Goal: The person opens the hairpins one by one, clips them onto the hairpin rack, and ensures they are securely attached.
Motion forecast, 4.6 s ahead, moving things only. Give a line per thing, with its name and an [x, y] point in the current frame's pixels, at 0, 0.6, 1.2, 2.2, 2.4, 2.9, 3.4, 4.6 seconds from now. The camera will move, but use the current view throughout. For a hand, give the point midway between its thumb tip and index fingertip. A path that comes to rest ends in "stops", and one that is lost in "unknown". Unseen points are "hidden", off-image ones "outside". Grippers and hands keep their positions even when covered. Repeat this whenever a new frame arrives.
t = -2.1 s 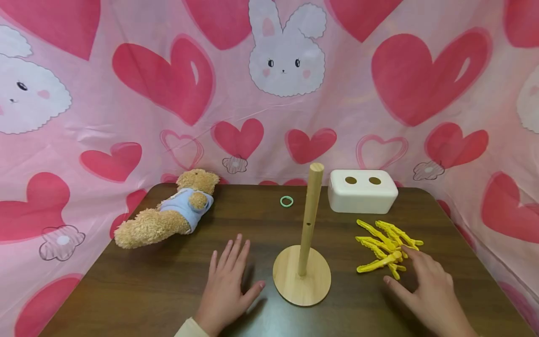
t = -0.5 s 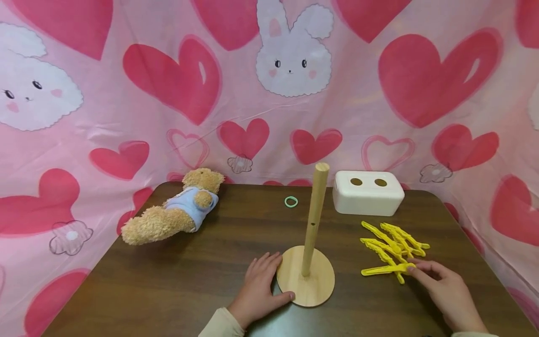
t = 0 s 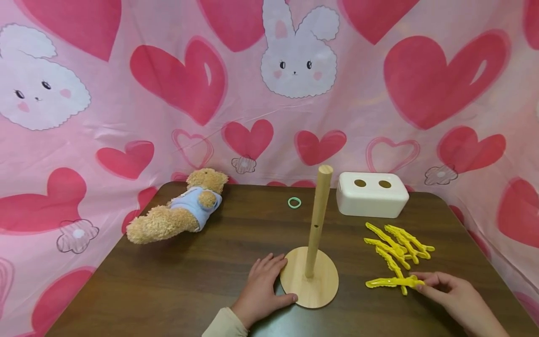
yellow hair clip: [394, 282] [387, 282] [358, 277] [319, 272] [317, 272] [315, 276] [316, 268] [317, 266]
right hand: [418, 288] [411, 289] [379, 288] [335, 283] [332, 282] [330, 281] [332, 272] [343, 275]

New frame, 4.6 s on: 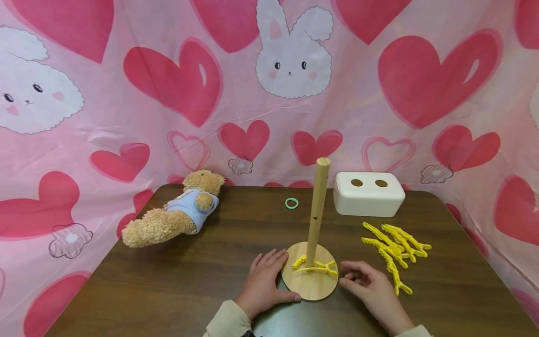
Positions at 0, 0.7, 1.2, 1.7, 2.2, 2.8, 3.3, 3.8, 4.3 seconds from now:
yellow hair clip: [392, 270] [392, 270] [392, 270] [397, 270] [399, 271] [395, 275] [394, 278] [377, 274] [350, 274]
right hand: [341, 275] [365, 288] [389, 292] [421, 291] [421, 290] [420, 283] [410, 290] [392, 291] [366, 292]

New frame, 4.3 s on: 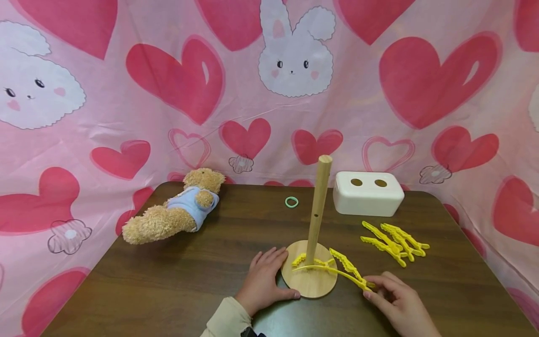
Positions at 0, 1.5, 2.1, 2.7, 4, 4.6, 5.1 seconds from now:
yellow hair clip: [349, 271] [316, 262] stops
right hand: [365, 290] [326, 275] [336, 267] [355, 266] [404, 262] [402, 265] [393, 266]

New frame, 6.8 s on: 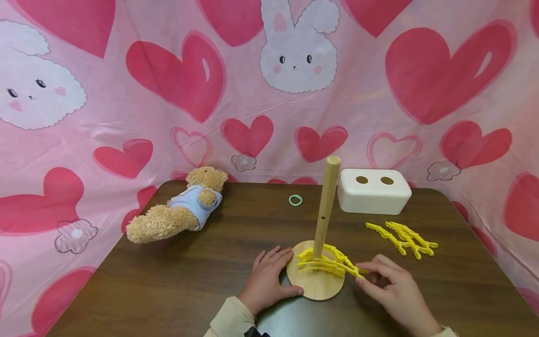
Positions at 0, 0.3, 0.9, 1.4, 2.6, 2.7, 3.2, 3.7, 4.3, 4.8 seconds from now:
yellow hair clip: [339, 262] [330, 259] [321, 256] stops
yellow hair clip: [388, 235] [388, 235] [388, 235] [388, 235] [388, 235] [388, 235] [388, 235] [390, 236] [381, 235] [372, 246]
right hand: [357, 277] [349, 275] [337, 269] [338, 264] [359, 255] [364, 252] [385, 244] [394, 245] [390, 250] [386, 255]

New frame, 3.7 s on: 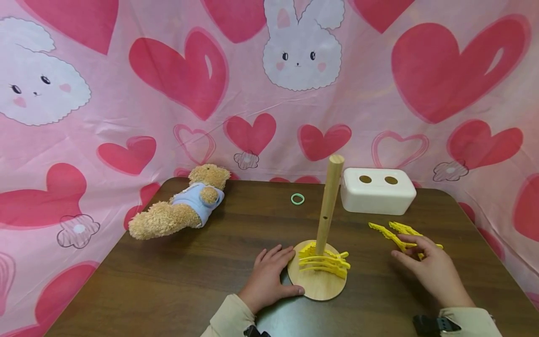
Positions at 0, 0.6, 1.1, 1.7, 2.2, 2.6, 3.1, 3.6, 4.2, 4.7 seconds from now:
yellow hair clip: [393, 237] [384, 236] [375, 247] [371, 244] [365, 241] [359, 242] [347, 247] [333, 249] [327, 249] [325, 250]
right hand: [397, 246] [393, 251] [389, 256] [390, 252] [386, 252] [384, 254] [369, 257] [357, 259] [351, 260] [346, 260]

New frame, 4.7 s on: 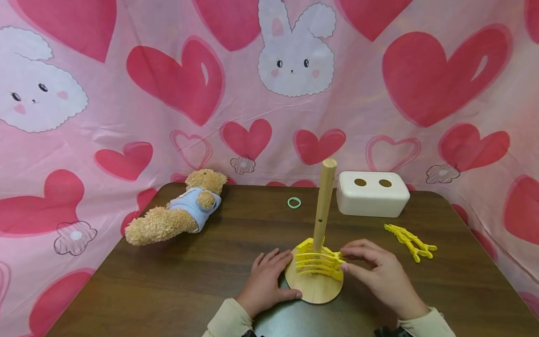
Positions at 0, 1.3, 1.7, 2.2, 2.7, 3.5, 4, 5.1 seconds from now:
yellow hair clip: [405, 241] [405, 241] [405, 241] [406, 241] [395, 240] [391, 243] [380, 235] [352, 242]
right hand: [341, 261] [390, 242] [406, 241] [415, 248] [405, 253] [409, 253] [399, 246] [374, 253]

